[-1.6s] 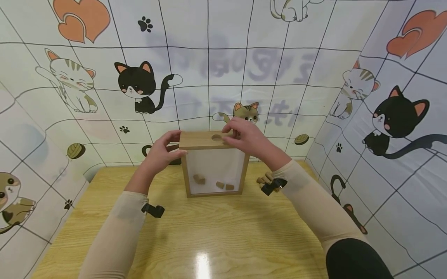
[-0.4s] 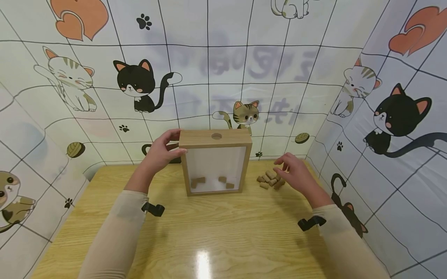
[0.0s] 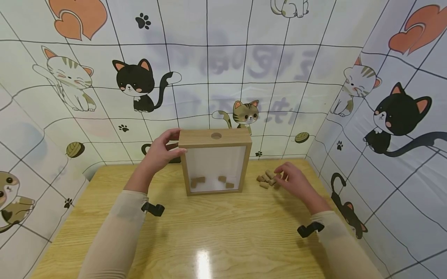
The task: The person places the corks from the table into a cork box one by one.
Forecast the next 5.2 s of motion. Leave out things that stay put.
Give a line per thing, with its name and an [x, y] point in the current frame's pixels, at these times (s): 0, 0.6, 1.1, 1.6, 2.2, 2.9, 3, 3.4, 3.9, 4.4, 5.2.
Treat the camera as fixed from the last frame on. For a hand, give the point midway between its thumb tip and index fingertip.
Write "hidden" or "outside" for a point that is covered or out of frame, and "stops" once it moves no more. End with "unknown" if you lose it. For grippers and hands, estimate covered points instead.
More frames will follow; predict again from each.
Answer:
light tan cork: [264, 185] [264, 185] [264, 185] [262, 185] [262, 186] [262, 175] [261, 172] [262, 158] [259, 139] [235, 126] [217, 134]
right hand: [278, 176] [271, 183] [268, 187] [266, 187] [264, 189] [262, 176] [262, 173] [267, 159] [265, 140] [242, 127] [219, 133]

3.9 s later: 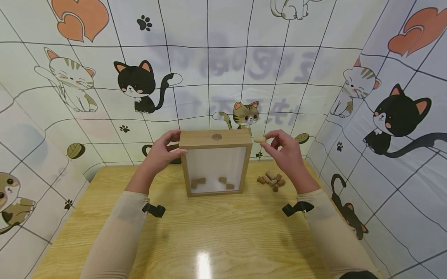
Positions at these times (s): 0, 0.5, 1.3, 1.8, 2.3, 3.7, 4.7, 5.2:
light tan cork: [259, 139] [236, 127] [217, 135] [205, 189] stops
right hand: [266, 141] [242, 128] [220, 134] [220, 134] [222, 134] [272, 152] [277, 183] [275, 188]

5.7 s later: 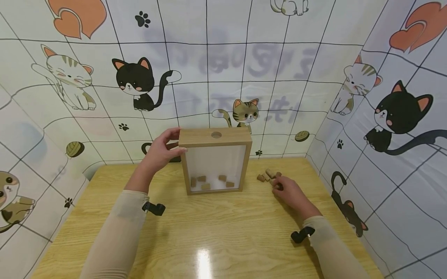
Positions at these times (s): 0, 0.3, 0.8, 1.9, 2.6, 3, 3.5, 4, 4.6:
dark brown cork: [275, 186] [275, 186] [272, 178] [268, 154] [259, 132] [247, 125] [231, 129] [217, 134] [216, 185]
right hand: [276, 188] [275, 187] [272, 179] [267, 154] [259, 131] [248, 124] [232, 128] [221, 132] [218, 133]

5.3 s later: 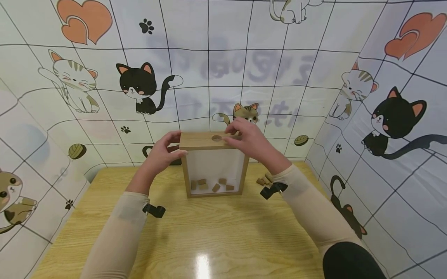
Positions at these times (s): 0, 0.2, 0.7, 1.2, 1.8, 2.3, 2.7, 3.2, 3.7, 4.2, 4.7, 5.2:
brown cork: [283, 187] [283, 187] [283, 187] [283, 187] [283, 187] [283, 185] [284, 186] [284, 184] [282, 180] [278, 175] [271, 162] [264, 143]
right hand: [229, 137] [239, 136] [273, 150] [288, 172] [286, 183] [283, 186] [284, 187] [285, 184] [284, 180] [282, 174] [276, 161] [270, 145]

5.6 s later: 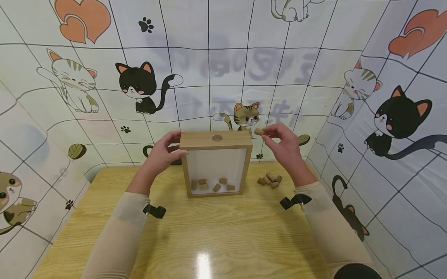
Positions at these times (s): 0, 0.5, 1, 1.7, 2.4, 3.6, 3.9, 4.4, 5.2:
brown cork: [259, 132] [242, 130] [227, 133] [218, 136] hidden hidden hidden hidden hidden
right hand: [266, 134] [250, 131] [234, 131] [224, 134] [224, 136] [268, 150] [272, 163] [275, 179] [275, 186]

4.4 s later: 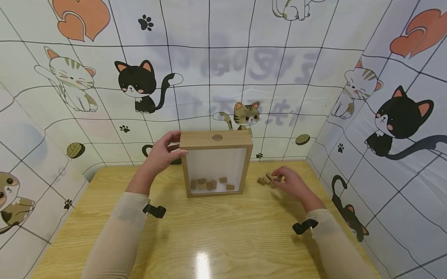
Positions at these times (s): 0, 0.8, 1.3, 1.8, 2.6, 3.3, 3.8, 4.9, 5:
pale tan cork: [274, 184] [274, 184] [273, 186] [272, 186] [271, 161] [265, 138] [251, 130] [220, 134] [219, 135]
right hand: [275, 178] [275, 185] [275, 188] [274, 187] [272, 161] [269, 139] [256, 131] [226, 131] [225, 132]

